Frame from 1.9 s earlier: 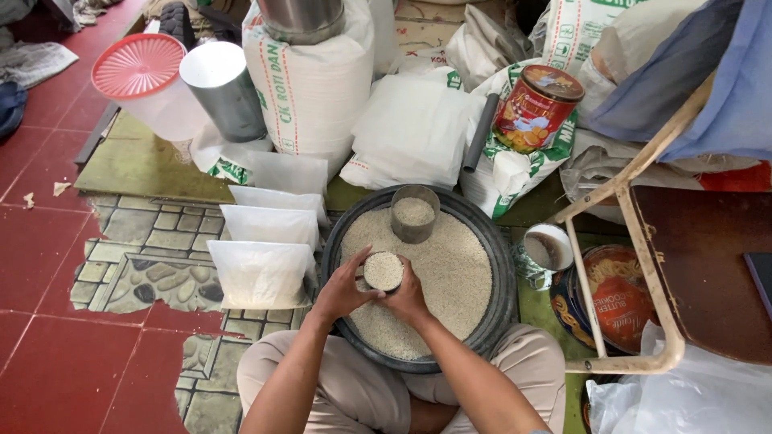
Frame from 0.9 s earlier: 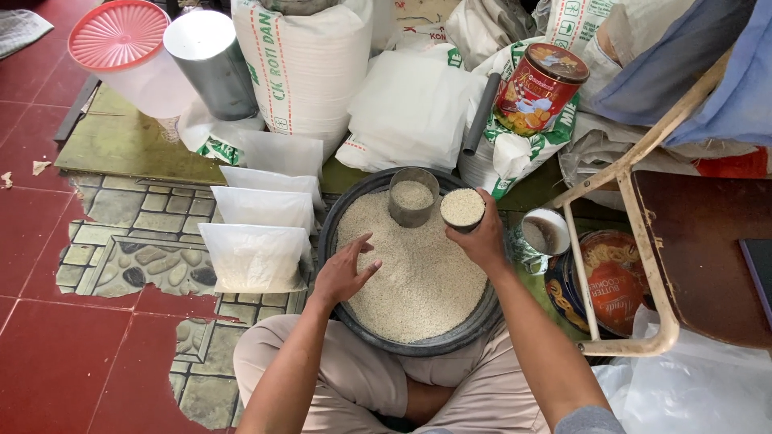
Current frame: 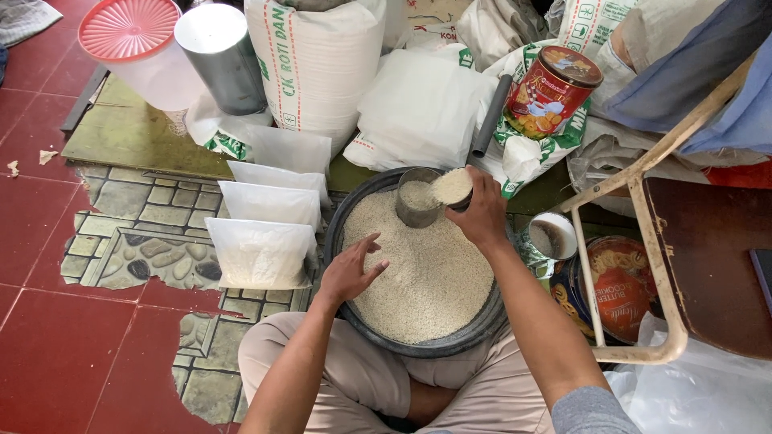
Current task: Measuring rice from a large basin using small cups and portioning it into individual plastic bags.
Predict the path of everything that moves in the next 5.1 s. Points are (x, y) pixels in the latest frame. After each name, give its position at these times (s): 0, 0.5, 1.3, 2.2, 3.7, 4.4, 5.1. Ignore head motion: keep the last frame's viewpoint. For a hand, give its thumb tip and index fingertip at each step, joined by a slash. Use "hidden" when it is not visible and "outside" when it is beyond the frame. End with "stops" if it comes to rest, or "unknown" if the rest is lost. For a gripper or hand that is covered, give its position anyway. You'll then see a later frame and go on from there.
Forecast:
small dark measuring cup: (455, 189) (454, 188) (452, 187) (445, 185) (447, 172) (466, 169) (451, 165)
right hand: (449, 207)/(468, 166) (454, 205)/(466, 164) (455, 205)/(455, 164) (449, 199)/(444, 155) (452, 179)/(438, 148) (465, 173)/(447, 152) (453, 170)/(430, 145)

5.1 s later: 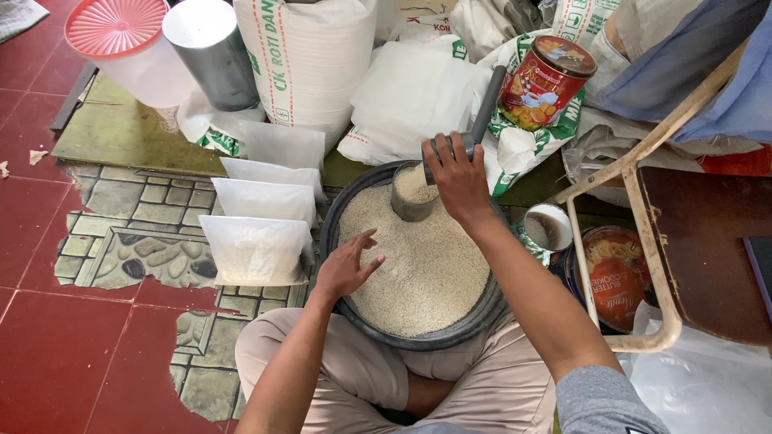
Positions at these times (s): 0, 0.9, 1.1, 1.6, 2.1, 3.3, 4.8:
small dark measuring cup: (446, 157) (444, 155) (445, 152) (459, 180) (388, 243) (371, 240) (424, 249)
green and white enamel mug: (544, 233) (544, 233) (544, 233) (544, 233) (544, 233) (537, 241) (530, 241)
left hand: (382, 257)/(372, 231) (381, 256)/(372, 231) (381, 256)/(372, 231) (381, 257)/(372, 232) (373, 265)/(366, 214) (374, 255)/(352, 219) (424, 266)/(407, 228)
right hand: (448, 162)/(425, 137) (445, 163)/(421, 141) (443, 159)/(420, 140) (453, 197)/(465, 154) (372, 264)/(398, 223) (535, 248)/(530, 260) (529, 253)/(520, 265)

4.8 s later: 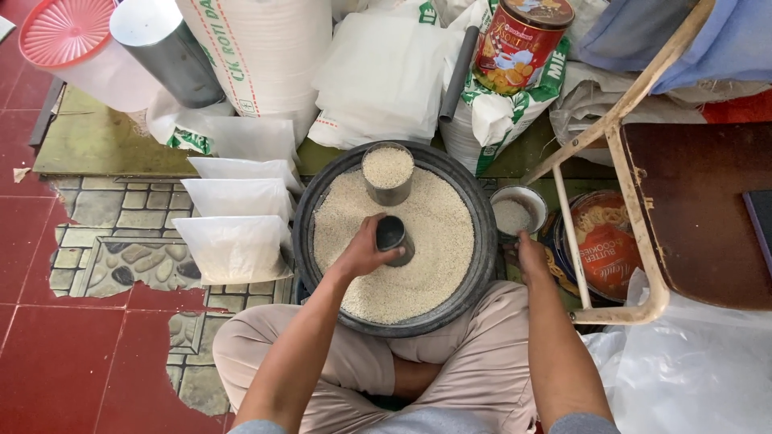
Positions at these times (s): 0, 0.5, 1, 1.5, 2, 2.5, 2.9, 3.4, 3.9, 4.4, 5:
small dark measuring cup: (393, 239) (375, 276) (380, 235) (351, 226) (340, 226) stops
larger metal measuring cup: (388, 174) (388, 174) (388, 174) (388, 174) (388, 174) (397, 188) (401, 216) stops
green and white enamel mug: (516, 217) (510, 214) (513, 214) (525, 214) (538, 214) (540, 213) (496, 196) (450, 184) (429, 182) (425, 171) (421, 161)
left hand: (403, 254)/(385, 216) (373, 297)/(379, 256) (381, 255)/(386, 214) (360, 245)/(356, 204) (399, 199)/(371, 135) (396, 204)/(402, 154) (402, 240)/(410, 185) (405, 250)/(383, 186) (406, 250)/(384, 189) (399, 250)/(384, 190) (397, 253)/(382, 190)
right hand: (517, 228)/(511, 242) (513, 226)/(508, 243) (518, 227)/(511, 245) (526, 223)/(519, 233) (548, 234)/(545, 259) (552, 239)/(547, 262) (506, 220)/(495, 239) (441, 227)/(473, 238) (426, 229)/(457, 235) (423, 224)/(455, 231) (422, 215)/(454, 220)

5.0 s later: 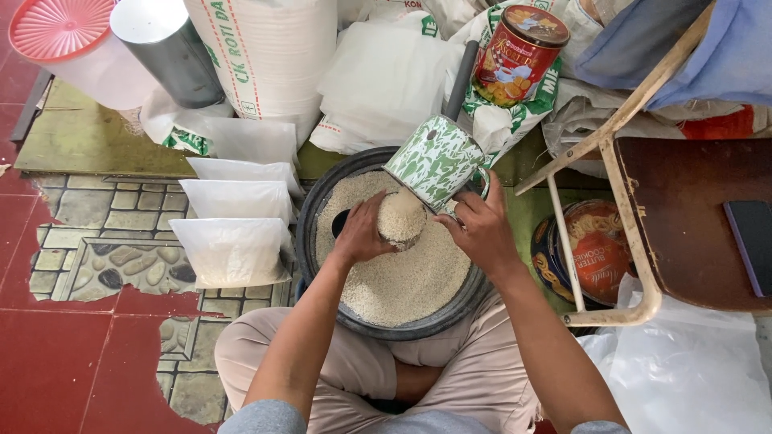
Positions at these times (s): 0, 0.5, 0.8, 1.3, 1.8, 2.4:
small dark measuring cup: (341, 224) (341, 224) (341, 224) (341, 224) (351, 225) (361, 225)
green and white enamel mug: (435, 163) (447, 161) (428, 168) (421, 163) (489, 159) (521, 207)
left hand: (399, 253)/(385, 191) (404, 253)/(382, 192) (403, 253)/(380, 192) (403, 253)/(383, 195) (379, 250)/(369, 206) (366, 248)/(360, 199)
right hand: (430, 216)/(461, 221) (438, 213)/(471, 220) (425, 217)/(453, 221) (423, 212)/(451, 213) (479, 198)/(493, 201) (536, 222)/(528, 232)

